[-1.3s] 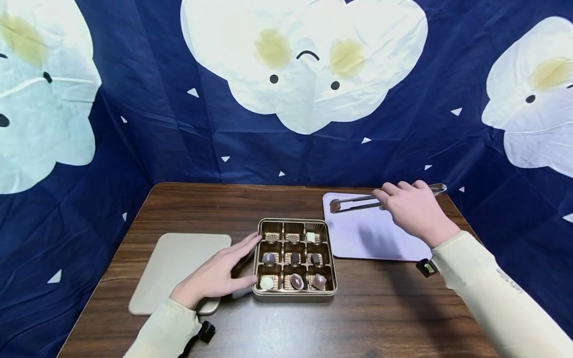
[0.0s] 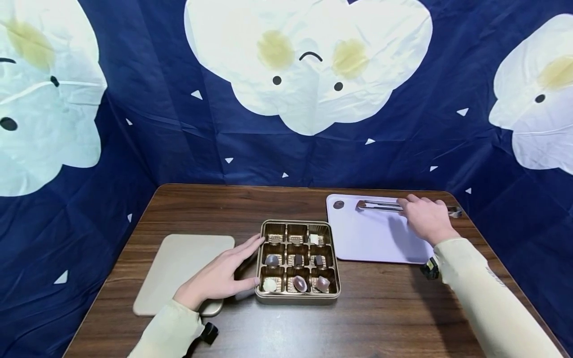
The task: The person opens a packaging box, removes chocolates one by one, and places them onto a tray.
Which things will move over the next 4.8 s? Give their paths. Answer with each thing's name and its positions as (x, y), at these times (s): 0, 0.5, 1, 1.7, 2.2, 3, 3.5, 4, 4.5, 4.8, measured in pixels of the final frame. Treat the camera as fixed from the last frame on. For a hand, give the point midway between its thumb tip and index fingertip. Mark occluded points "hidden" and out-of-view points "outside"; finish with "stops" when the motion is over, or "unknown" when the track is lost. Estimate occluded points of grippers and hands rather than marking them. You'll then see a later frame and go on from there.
metal tongs: (405, 208) (407, 211) (408, 214) (411, 211) (401, 206) (373, 214) (364, 217) (358, 216) (351, 215) (348, 214)
right hand: (394, 210) (397, 214) (397, 217) (399, 212) (388, 206) (362, 216) (354, 219) (348, 216) (340, 215) (336, 218)

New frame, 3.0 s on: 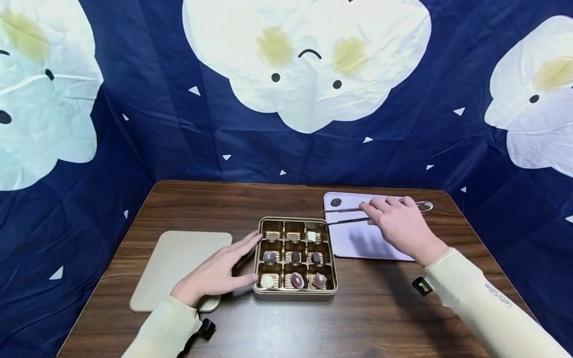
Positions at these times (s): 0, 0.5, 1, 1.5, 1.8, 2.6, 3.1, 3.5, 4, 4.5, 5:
metal tongs: (370, 212) (361, 215) (355, 213) (349, 212) (345, 212) (337, 209) (339, 212) (342, 215) (344, 213) (346, 210) (350, 208)
right hand: (359, 214) (351, 217) (345, 214) (337, 213) (333, 215) (326, 215) (329, 218) (333, 220) (333, 218) (335, 213) (338, 209)

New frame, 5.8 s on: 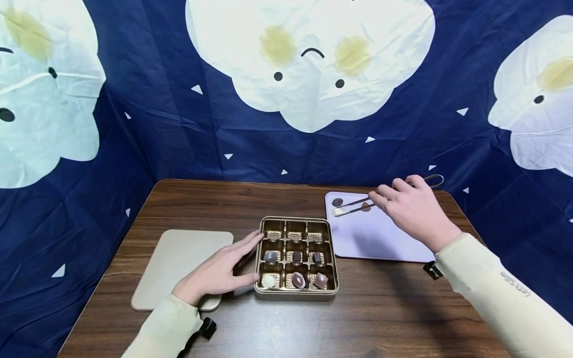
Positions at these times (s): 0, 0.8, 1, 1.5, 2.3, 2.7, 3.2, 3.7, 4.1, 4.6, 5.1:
metal tongs: (383, 198) (416, 197) (422, 198) (429, 201) (427, 203) (427, 204) (428, 205) (430, 203) (418, 201) (388, 201) (358, 213)
white rectangular chocolate: (338, 212) (372, 205) (379, 204) (388, 205) stops
right hand: (370, 198) (405, 200) (411, 201) (421, 206) (418, 205) (419, 206) (420, 206) (419, 205) (404, 199) (375, 198) (345, 213)

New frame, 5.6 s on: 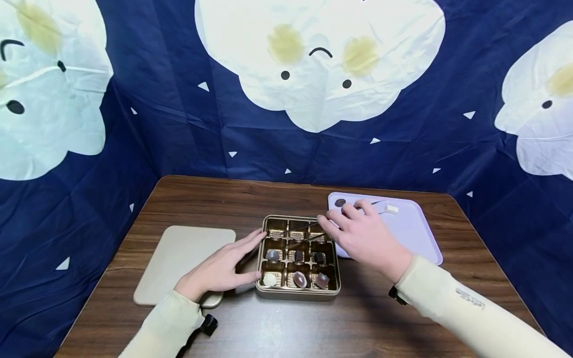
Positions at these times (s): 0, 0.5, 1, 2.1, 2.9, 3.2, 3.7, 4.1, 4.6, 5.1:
metal tongs: (331, 224) (317, 226) (311, 228) (304, 230) (307, 231) (310, 230) (313, 229) (320, 223) (344, 211) (375, 202)
dark rounded chocolate: (273, 256) (273, 256) (273, 256) (274, 256) (275, 255) (276, 255) (277, 251) (279, 245) (295, 227) (323, 212)
right hand: (319, 222) (303, 225) (296, 227) (291, 235) (297, 235) (302, 233) (305, 229) (311, 223) (334, 211) (363, 203)

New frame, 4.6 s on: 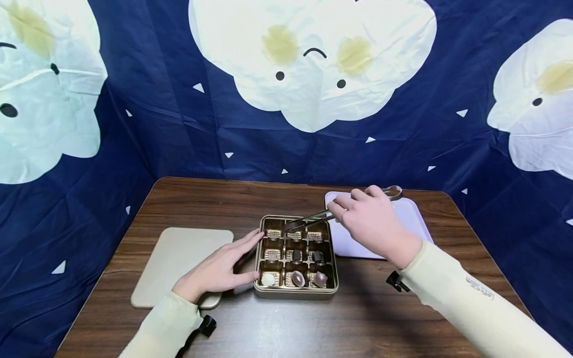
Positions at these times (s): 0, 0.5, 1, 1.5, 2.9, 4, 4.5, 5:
metal tongs: (340, 210) (371, 201) (389, 203) (389, 209) (380, 215) (385, 208) (381, 208) (367, 217)
dark rounded chocolate: (292, 227) (319, 211) (339, 206) (342, 214) (337, 221) stops
right hand: (330, 210) (359, 201) (382, 204) (382, 214) (373, 217) (378, 210) (370, 207) (353, 217)

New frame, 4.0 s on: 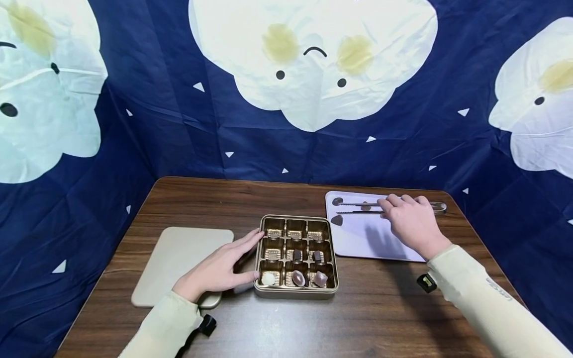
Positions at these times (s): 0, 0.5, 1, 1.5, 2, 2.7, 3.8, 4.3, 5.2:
metal tongs: (386, 208) (381, 208) (367, 217) (353, 227) (342, 234) (333, 233) (329, 233) (330, 234) (342, 229)
right hand: (378, 209) (370, 207) (353, 216) (339, 227) (333, 232) (321, 235) (317, 239) (320, 236) (331, 231)

